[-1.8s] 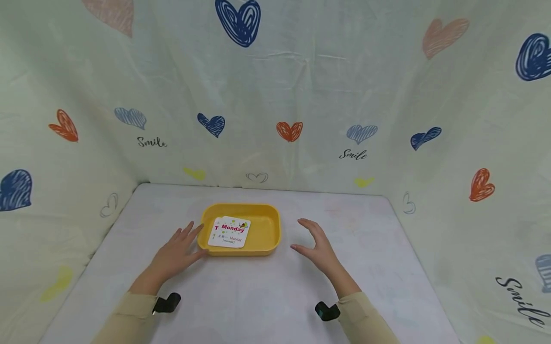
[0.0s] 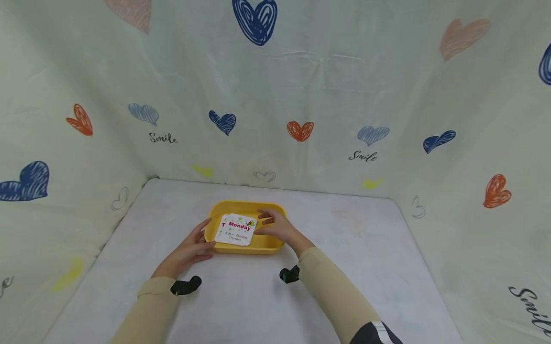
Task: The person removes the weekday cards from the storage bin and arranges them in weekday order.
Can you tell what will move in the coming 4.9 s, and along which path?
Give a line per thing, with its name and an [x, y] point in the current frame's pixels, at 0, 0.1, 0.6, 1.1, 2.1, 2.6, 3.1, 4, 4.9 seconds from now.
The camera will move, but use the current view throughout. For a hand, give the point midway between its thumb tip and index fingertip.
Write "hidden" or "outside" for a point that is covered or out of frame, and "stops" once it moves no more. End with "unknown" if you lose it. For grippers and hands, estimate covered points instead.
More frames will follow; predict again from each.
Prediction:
right hand: [253, 222] [251, 223] [249, 227] [247, 229] [249, 228] [250, 229] [248, 230] [245, 233] [244, 224]

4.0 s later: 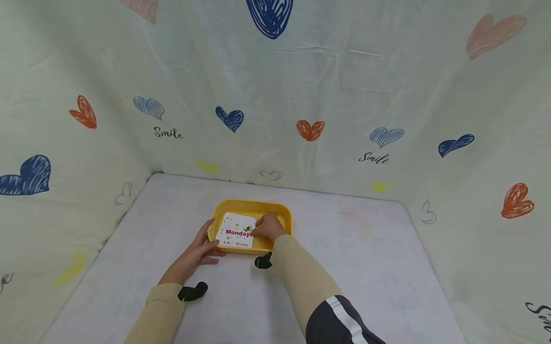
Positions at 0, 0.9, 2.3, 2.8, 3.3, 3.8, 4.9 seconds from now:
Monday card: [237, 234] [238, 230] [287, 230] [310, 223] [319, 214] [315, 214] [315, 212]
right hand: [250, 233] [248, 224] [295, 218] [317, 219] [326, 214] [322, 216] [321, 217]

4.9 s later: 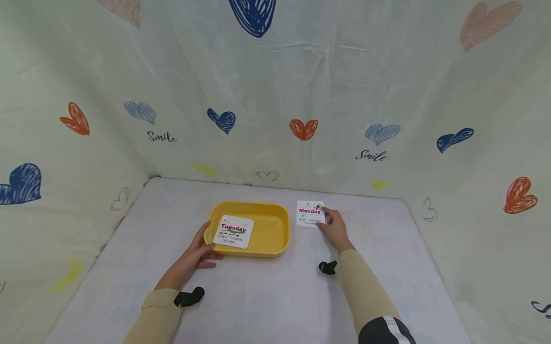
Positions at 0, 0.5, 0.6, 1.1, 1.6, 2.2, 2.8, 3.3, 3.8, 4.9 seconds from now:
right hand: [319, 217] [319, 212] [318, 208] [291, 203] [258, 215] [244, 226] [241, 231] [241, 231] [239, 230] [248, 225]

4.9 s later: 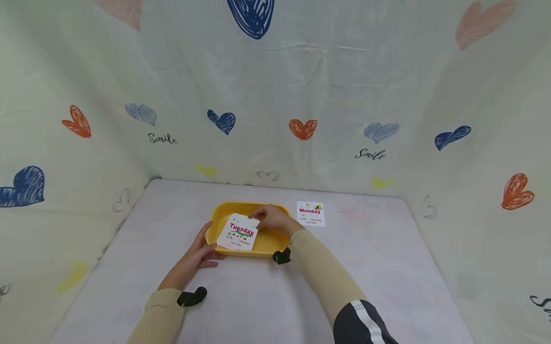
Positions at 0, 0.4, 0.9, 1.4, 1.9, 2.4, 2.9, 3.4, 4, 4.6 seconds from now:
Tuesday card: [240, 232] [248, 233] [258, 233] [272, 228] [291, 225] [311, 232] [323, 231] [336, 233] [342, 228] [347, 222]
right hand: [249, 225] [254, 225] [266, 225] [282, 222] [302, 217] [319, 216] [330, 218] [342, 224] [347, 225] [349, 222]

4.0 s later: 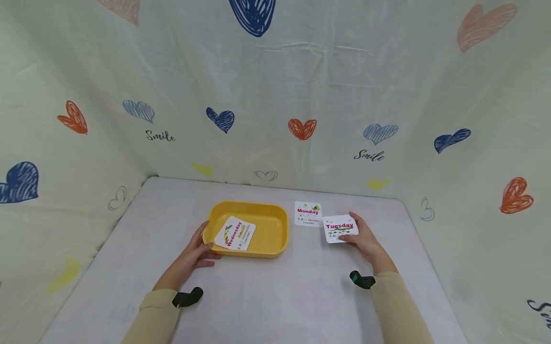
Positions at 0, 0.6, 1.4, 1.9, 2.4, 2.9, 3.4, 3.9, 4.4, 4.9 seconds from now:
Tuesday card: [340, 228] [344, 223] [340, 217] stops
right hand: [345, 226] [347, 223] [347, 220] [348, 221] [349, 219] [347, 220] [347, 221] [343, 220] [325, 218] [298, 212]

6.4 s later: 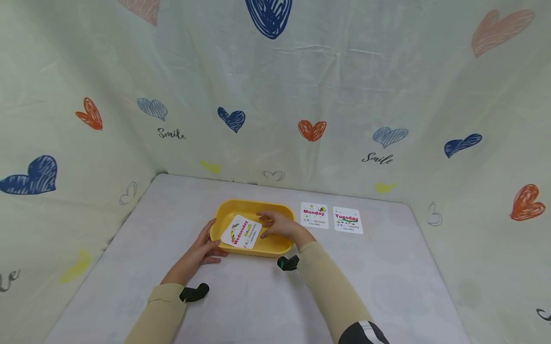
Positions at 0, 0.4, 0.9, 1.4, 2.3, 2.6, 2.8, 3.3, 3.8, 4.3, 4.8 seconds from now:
Wednesday card: [242, 232] [242, 232] [241, 233] [243, 231] [249, 230] [255, 229] [262, 226] [280, 220] [300, 223] [320, 224] [342, 227]
right hand: [255, 227] [254, 229] [254, 229] [255, 228] [259, 228] [264, 225] [272, 223] [293, 220] [313, 224] [333, 229] [353, 233]

